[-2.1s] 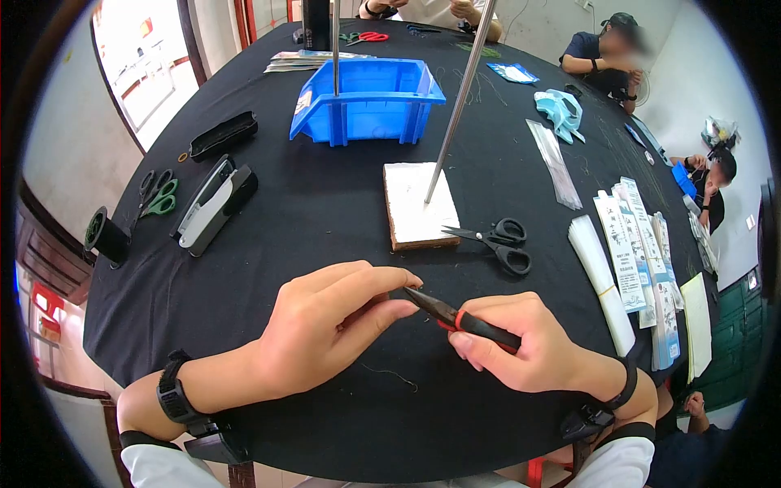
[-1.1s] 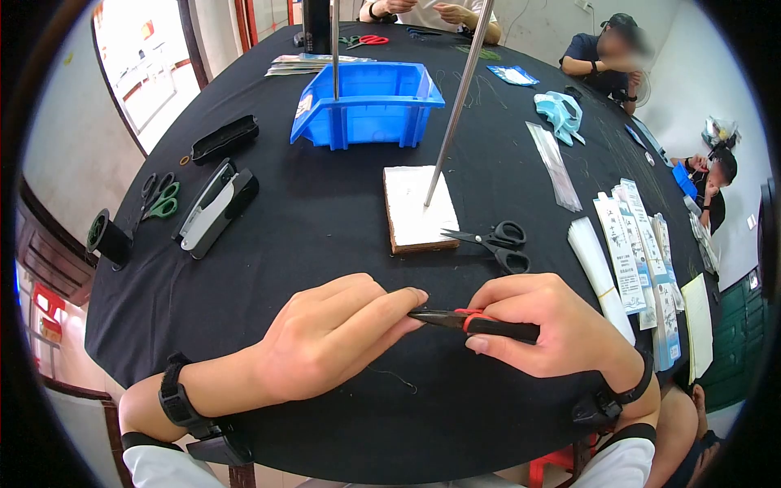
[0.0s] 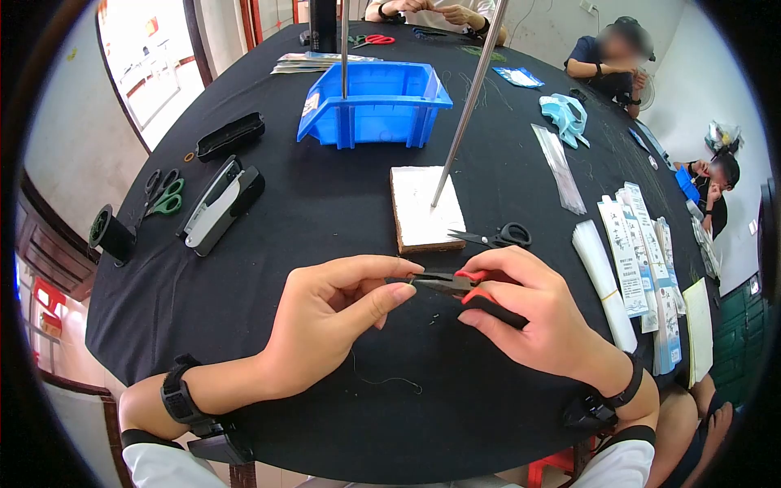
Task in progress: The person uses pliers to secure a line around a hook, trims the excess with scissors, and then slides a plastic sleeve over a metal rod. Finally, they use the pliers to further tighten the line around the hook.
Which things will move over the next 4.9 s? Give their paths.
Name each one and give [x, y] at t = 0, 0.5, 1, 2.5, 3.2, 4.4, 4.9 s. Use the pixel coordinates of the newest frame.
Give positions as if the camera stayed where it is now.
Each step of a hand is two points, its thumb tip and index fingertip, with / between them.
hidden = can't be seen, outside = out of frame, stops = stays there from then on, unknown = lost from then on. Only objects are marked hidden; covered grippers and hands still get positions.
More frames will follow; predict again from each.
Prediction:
left hand: [405, 292]/[411, 270] [403, 289]/[413, 271] [407, 293]/[417, 275] [399, 292]/[404, 290] stops
right hand: [465, 322]/[474, 297] [464, 320]/[478, 298] [463, 328]/[486, 315] [458, 322]/[475, 309] [466, 313]/[473, 295] stops

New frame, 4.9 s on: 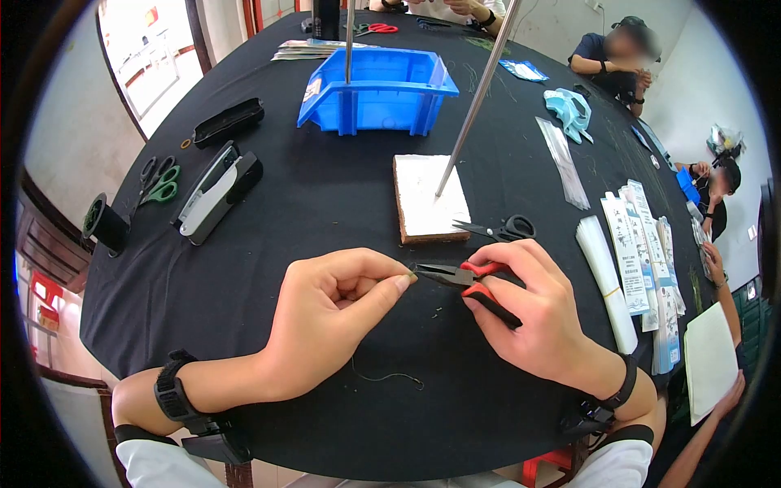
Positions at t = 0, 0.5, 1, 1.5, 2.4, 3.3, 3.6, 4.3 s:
red and black needle-nose pliers: [473, 281] [470, 286] [470, 295] [471, 295] [471, 299] [470, 292] [469, 295] [472, 302]
left hand: [400, 283]/[404, 280] [403, 282]/[406, 280] [405, 287]/[410, 286] [411, 291]/[417, 293] [407, 304]/[409, 305] [404, 285]/[406, 292] [402, 285]/[405, 288] [403, 285]/[404, 281]
right hand: [477, 306]/[484, 288] [472, 311]/[482, 295] [460, 323]/[481, 298] [456, 317]/[476, 291] [456, 320]/[472, 294] [480, 306]/[488, 286] [470, 316]/[480, 301] [476, 329]/[464, 317]

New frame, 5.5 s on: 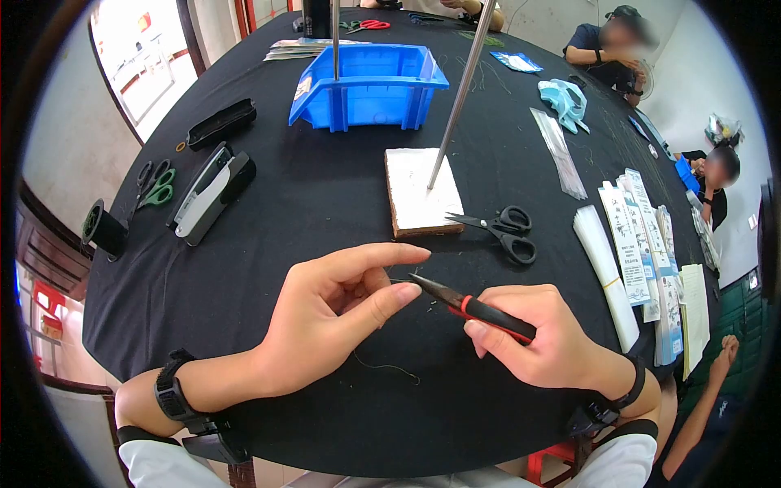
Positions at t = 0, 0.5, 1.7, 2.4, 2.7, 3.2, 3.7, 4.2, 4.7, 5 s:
red and black needle-nose pliers: [470, 306] [467, 313] [473, 319] [473, 294] [472, 292] [471, 293] [466, 296] [473, 281] [467, 287] [467, 294]
fishing hook with thin line: [410, 277] [400, 285] [408, 299] [406, 272] [405, 272] [407, 274] [406, 277] [410, 278] stops
left hand: [407, 295]/[416, 255] [412, 302]/[422, 277] [413, 321]/[427, 290] [400, 285]/[409, 260] [403, 288]/[410, 259] [404, 288]/[410, 261] [408, 293]/[414, 267] [403, 291]/[408, 267] [406, 299]/[410, 278] [407, 300]/[410, 279]
right hand: [471, 335]/[479, 341] [468, 341]/[472, 346] [477, 344]/[481, 344] [471, 325]/[467, 305] [469, 320]/[469, 298] [466, 321]/[474, 300] [467, 323]/[478, 305] [476, 312]/[479, 290] [476, 314]/[484, 296] [470, 324]/[482, 292]

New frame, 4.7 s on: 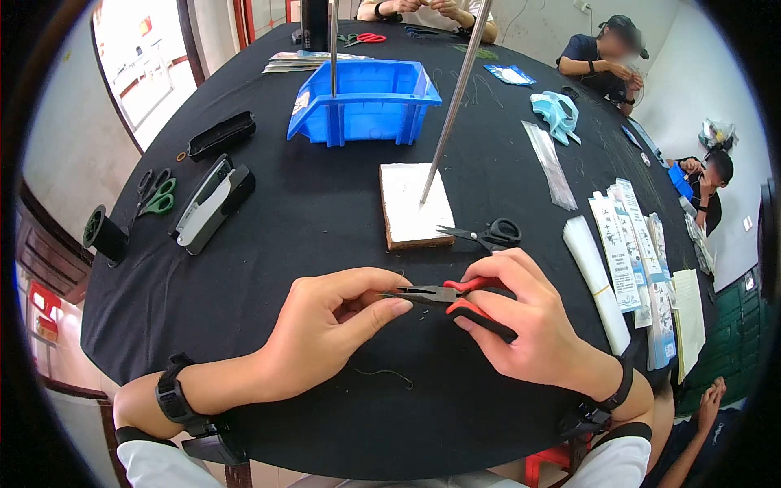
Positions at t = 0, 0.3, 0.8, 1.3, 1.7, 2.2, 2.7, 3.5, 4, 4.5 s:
left hand: [398, 307]/[403, 288] [399, 308]/[403, 289] [402, 294]/[409, 290] [395, 296]/[404, 300] [396, 296]/[405, 298] [395, 298]/[407, 299] [388, 296]/[400, 299] [391, 289]/[401, 297] stops
right hand: [465, 322]/[472, 305] [460, 331]/[471, 301] [455, 325]/[469, 286] [452, 327]/[464, 289] [454, 323]/[461, 288] [464, 322]/[462, 285] [454, 325]/[468, 299] [454, 327]/[462, 296] [460, 322]/[469, 290] [452, 331]/[461, 302]

